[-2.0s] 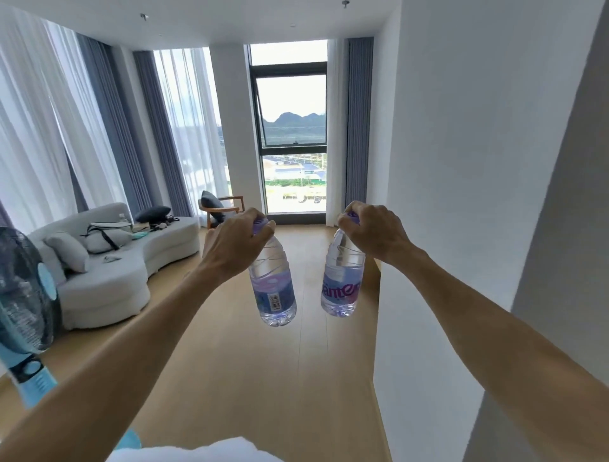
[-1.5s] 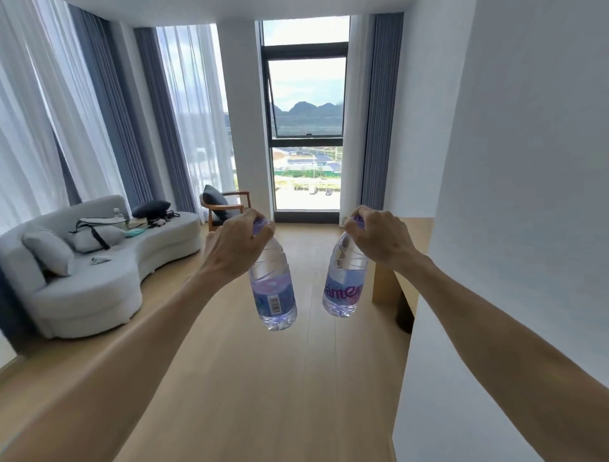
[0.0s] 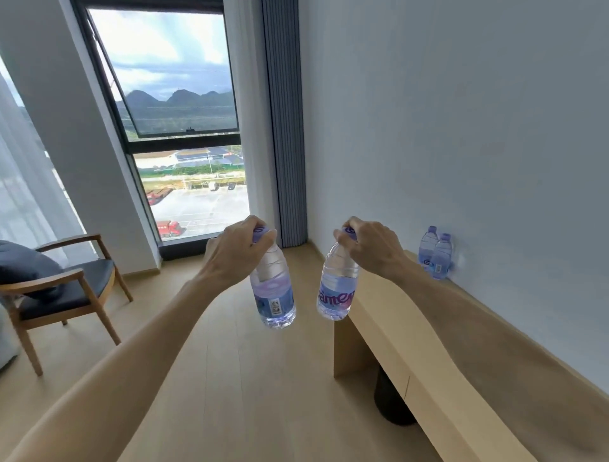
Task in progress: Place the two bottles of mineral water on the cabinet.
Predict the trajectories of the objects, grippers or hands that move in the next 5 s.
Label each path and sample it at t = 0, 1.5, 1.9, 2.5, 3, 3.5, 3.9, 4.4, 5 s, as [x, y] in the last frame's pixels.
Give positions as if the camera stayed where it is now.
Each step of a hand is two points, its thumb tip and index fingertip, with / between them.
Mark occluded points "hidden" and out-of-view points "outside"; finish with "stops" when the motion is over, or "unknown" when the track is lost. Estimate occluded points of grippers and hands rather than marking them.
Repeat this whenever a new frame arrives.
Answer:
clear water bottle with purple cap and blue label: [272, 284] [439, 247] [452, 259] [453, 262] [452, 262] [452, 262] hidden hidden hidden
clear water bottle with purple cap and blue label: [339, 279] [463, 254] [467, 260] [466, 265] [465, 264] [465, 264] hidden hidden hidden
left hand: [271, 229]/[263, 233] [449, 229]/[449, 231] [463, 245]/[467, 246] [463, 249]/[469, 249] [471, 232]/[475, 233] [538, 211]/[541, 212] outside unknown
right hand: [337, 229]/[345, 232] [473, 237]/[479, 243] [474, 249]/[479, 251] [474, 254]/[481, 257] [484, 242]/[494, 248] [581, 195]/[591, 202] outside unknown

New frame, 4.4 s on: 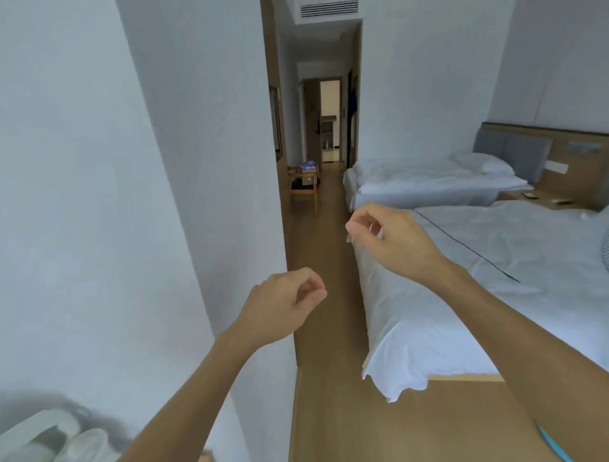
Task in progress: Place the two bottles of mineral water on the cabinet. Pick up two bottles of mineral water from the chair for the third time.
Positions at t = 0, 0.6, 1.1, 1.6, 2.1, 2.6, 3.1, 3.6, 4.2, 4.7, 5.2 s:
left hand: [326, 290]/[323, 289] [359, 197]/[359, 197] [351, 172]/[349, 173] [333, 161]/[331, 163] [327, 152]/[325, 153] [329, 143]/[328, 144] [325, 142]/[324, 143] [322, 138]/[322, 139] stops
right hand: [349, 223]/[350, 227] [386, 160]/[387, 163] [369, 143]/[369, 146] [346, 140]/[346, 142] [340, 136]/[340, 137] [338, 129]/[339, 131] [333, 131]/[334, 132] [330, 129]/[331, 131] [328, 129]/[328, 130] stops

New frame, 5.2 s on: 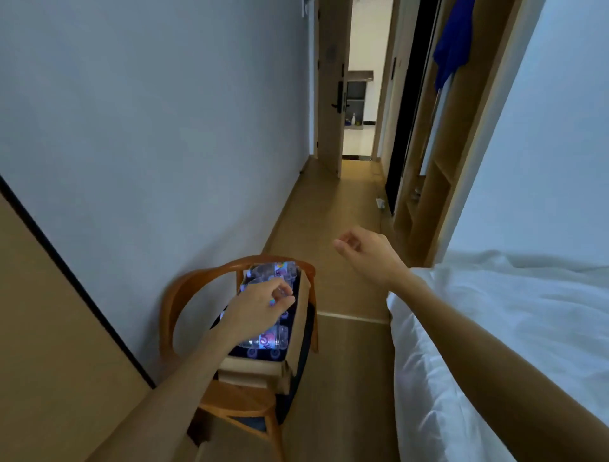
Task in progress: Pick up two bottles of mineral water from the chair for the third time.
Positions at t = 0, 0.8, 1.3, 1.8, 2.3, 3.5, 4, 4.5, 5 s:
clear water bottle with purple cap and colorful label: [264, 337] [264, 337] [264, 337] [264, 337] [263, 337] [247, 277] [225, 346] hidden hidden
clear water bottle with purple cap and colorful label: [256, 315] [256, 315] [256, 315] [256, 315] [256, 316] [236, 270] [191, 294] hidden hidden
left hand: [295, 295]/[293, 296] [228, 270]/[230, 272] [207, 308]/[210, 313] [227, 331]/[222, 341] [233, 328]/[230, 347] [216, 291]/[214, 295] [108, 382]/[97, 425] unknown
right hand: [333, 241]/[336, 241] [248, 222]/[249, 226] [219, 265]/[223, 268] [218, 308]/[215, 311] [222, 318]/[225, 311] [210, 260]/[214, 258] [106, 307]/[107, 305] unknown

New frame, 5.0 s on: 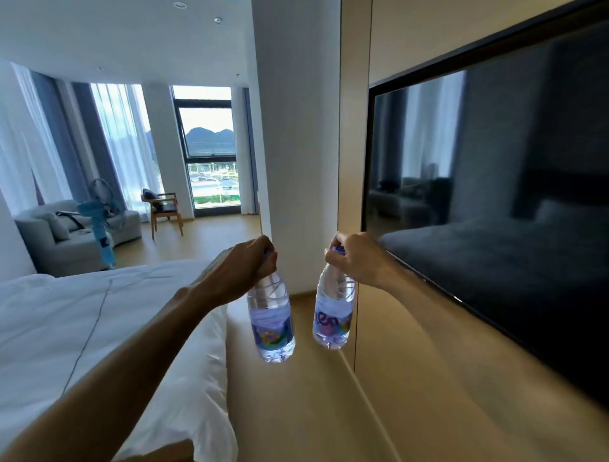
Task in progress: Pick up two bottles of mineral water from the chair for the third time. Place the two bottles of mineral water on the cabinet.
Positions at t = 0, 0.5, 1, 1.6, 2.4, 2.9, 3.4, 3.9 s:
clear water bottle with purple cap and colorful label: [270, 313] [256, 242] [231, 212] [229, 194] [213, 182] [214, 177] [217, 174] [218, 170]
clear water bottle with purple cap and colorful label: [334, 303] [292, 235] [258, 209] [246, 193] [229, 181] [229, 178] [230, 175] [227, 171]
left hand: [275, 255]/[269, 255] [253, 209]/[249, 208] [231, 189]/[231, 188] [225, 176]/[227, 175] [212, 171]/[213, 170] [213, 167]/[213, 165] [216, 164]/[216, 163] [218, 164]/[218, 162]
right hand: [326, 253]/[332, 255] [285, 206]/[289, 207] [255, 188]/[259, 190] [242, 178]/[244, 179] [227, 170]/[229, 171] [226, 168]/[227, 169] stops

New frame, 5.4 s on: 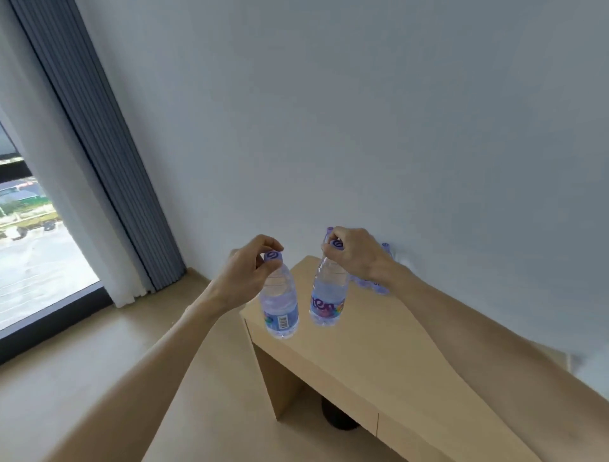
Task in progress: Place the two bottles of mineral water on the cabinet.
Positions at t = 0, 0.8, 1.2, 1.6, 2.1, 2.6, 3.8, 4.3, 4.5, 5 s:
clear water bottle with purple cap and colorful label: [279, 298] [392, 253] [402, 260] [404, 269] [402, 272] [403, 270] hidden hidden hidden hidden
clear water bottle with purple cap and colorful label: [328, 287] [428, 256] [433, 269] [426, 274] [424, 276] [425, 278] hidden hidden hidden hidden
left hand: [278, 259]/[282, 248] [394, 233]/[401, 231] [406, 241]/[414, 239] [409, 252]/[416, 251] [407, 265]/[415, 255] [407, 262]/[415, 254] outside unknown
right hand: [327, 246]/[333, 252] [431, 231]/[435, 236] [435, 248]/[440, 251] [427, 259]/[432, 259] [422, 271]/[434, 265] [424, 271]/[434, 266] outside unknown

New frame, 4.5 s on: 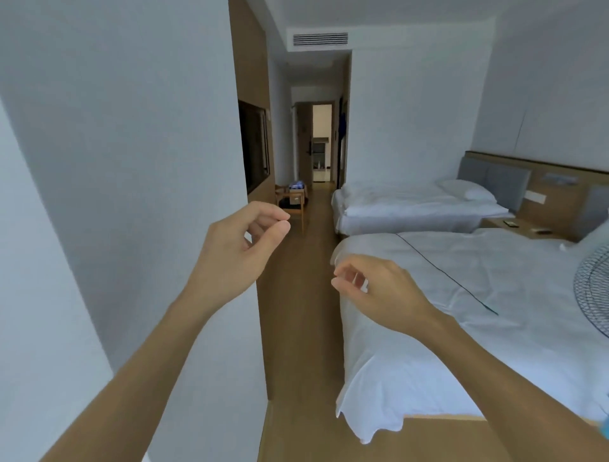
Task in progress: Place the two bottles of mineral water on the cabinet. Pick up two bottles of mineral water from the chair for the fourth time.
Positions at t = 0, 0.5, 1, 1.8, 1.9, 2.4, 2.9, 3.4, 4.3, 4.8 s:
left hand: [285, 222]/[289, 217] [322, 185]/[324, 183] [321, 178]/[322, 176] [297, 165]/[298, 165] [297, 164]/[298, 163] [299, 158]/[300, 157] [298, 156]/[299, 155] [299, 152]/[300, 151] [307, 149]/[306, 150] [306, 150]/[306, 149]
right hand: [333, 281]/[337, 279] [351, 227]/[352, 229] [338, 209]/[339, 211] [310, 185]/[311, 187] [308, 184]/[310, 185] [309, 174]/[309, 175] [308, 169]/[308, 170] [308, 163]/[309, 164] [314, 159]/[315, 160] [313, 157]/[314, 159]

